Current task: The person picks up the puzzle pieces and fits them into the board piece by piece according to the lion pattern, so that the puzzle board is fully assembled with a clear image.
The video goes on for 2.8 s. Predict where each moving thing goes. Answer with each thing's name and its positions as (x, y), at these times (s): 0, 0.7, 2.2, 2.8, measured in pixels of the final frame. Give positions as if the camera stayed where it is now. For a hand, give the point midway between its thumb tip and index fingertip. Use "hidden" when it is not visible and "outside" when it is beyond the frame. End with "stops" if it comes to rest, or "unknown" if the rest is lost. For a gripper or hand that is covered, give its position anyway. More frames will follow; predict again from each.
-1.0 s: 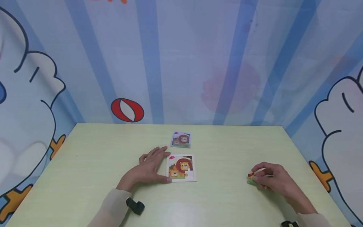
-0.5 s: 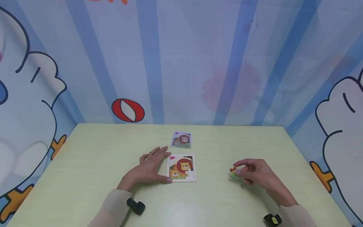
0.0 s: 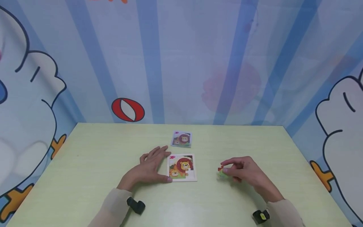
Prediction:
small green and orange puzzle piece: (222, 172) (205, 173) (190, 174) hidden
right hand: (218, 164) (203, 165) (187, 166) unknown

